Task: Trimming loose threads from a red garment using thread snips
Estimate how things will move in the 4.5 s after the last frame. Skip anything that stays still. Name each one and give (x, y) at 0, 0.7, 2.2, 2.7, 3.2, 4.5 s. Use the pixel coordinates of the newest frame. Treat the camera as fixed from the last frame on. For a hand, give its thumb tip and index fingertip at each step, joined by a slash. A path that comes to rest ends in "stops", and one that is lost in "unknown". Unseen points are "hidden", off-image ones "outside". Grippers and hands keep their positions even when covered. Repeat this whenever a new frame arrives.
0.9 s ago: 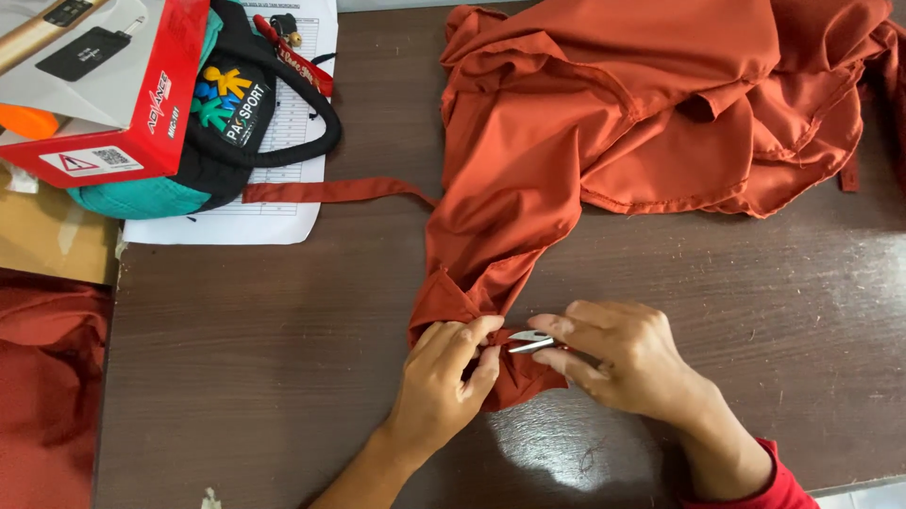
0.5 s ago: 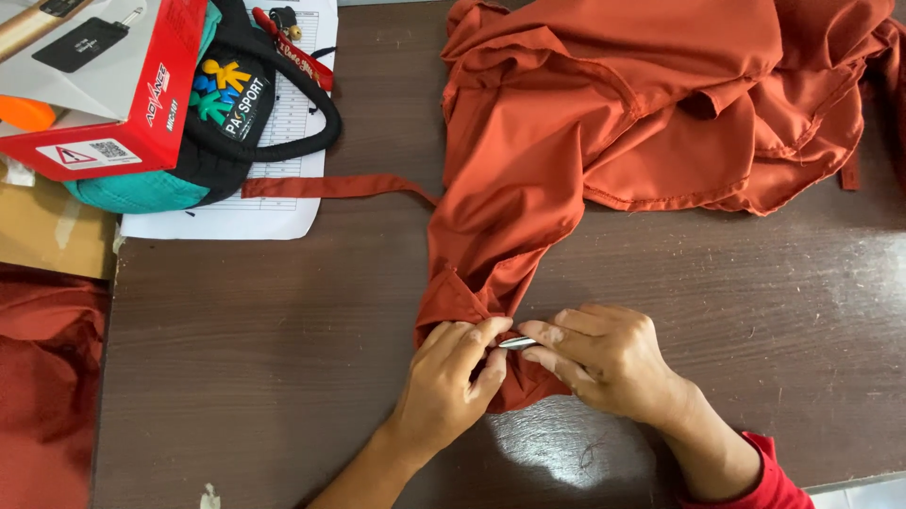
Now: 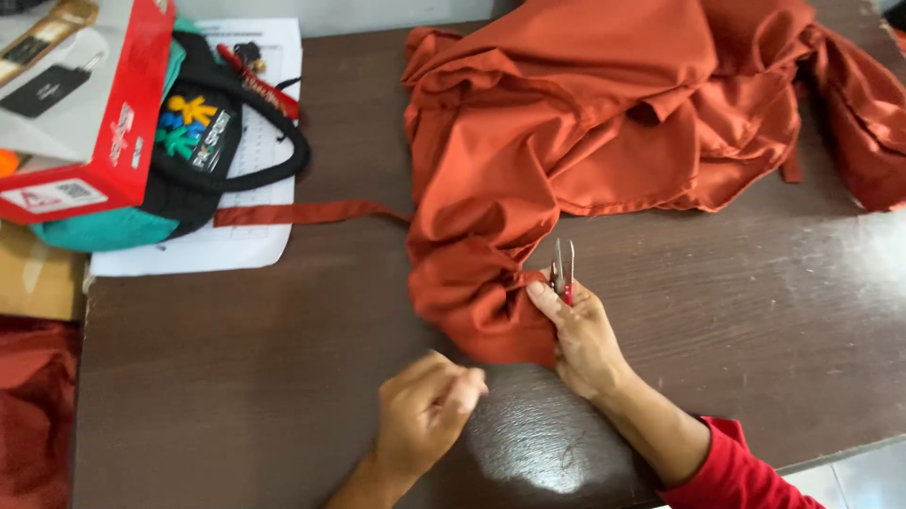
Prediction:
rust-red garment: (569, 130) (564, 131) (561, 133) (560, 133) (560, 133) (540, 132)
red-handled metal thread snips: (563, 276) (518, 339) (517, 331) (533, 348) (529, 324) (415, 257)
left hand: (477, 372)/(475, 381) (451, 337)/(460, 365) (468, 346)/(464, 337) (464, 350)/(460, 355) (490, 371)/(463, 344) (369, 252)/(371, 242)
right hand: (525, 288)/(526, 294) (491, 341)/(490, 322) (494, 353)/(508, 368) (504, 350)/(497, 328) (501, 335)/(498, 347) (412, 268)/(409, 264)

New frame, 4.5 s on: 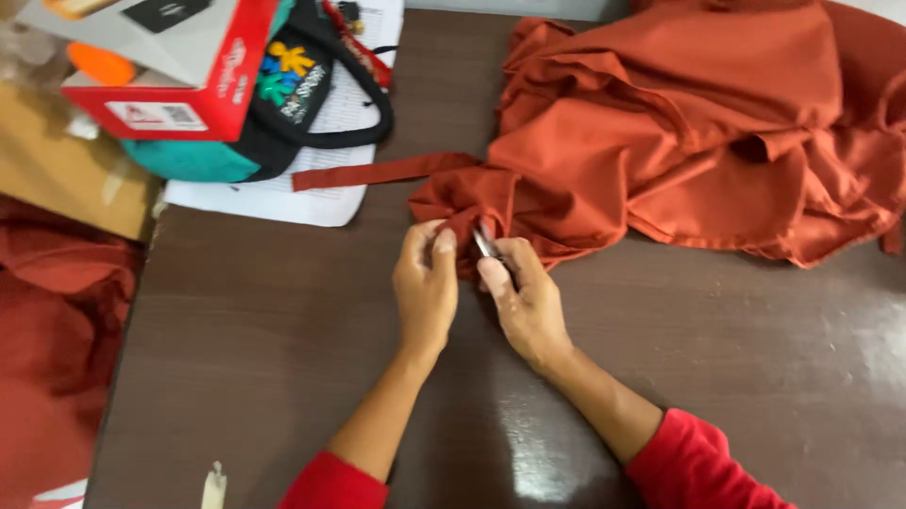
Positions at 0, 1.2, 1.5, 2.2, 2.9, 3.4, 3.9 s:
rust-red garment: (658, 148) (668, 115) (672, 114) (678, 119) stops
red-handled metal thread snips: (490, 252) (501, 254) (530, 244) (507, 285) (503, 247) (539, 235) (519, 253)
left hand: (447, 236)/(447, 227) (465, 243)/(471, 230) (468, 249)/(475, 237) (474, 246)/(480, 237) (472, 246)/(480, 239) (472, 244)/(466, 242) (480, 255)/(485, 262)
right hand: (486, 262)/(481, 257) (495, 266)/(503, 245) (511, 255)/(520, 241) (494, 278)/(497, 269) (502, 254)/(507, 240) (536, 241)/(523, 233) (503, 256)/(511, 265)

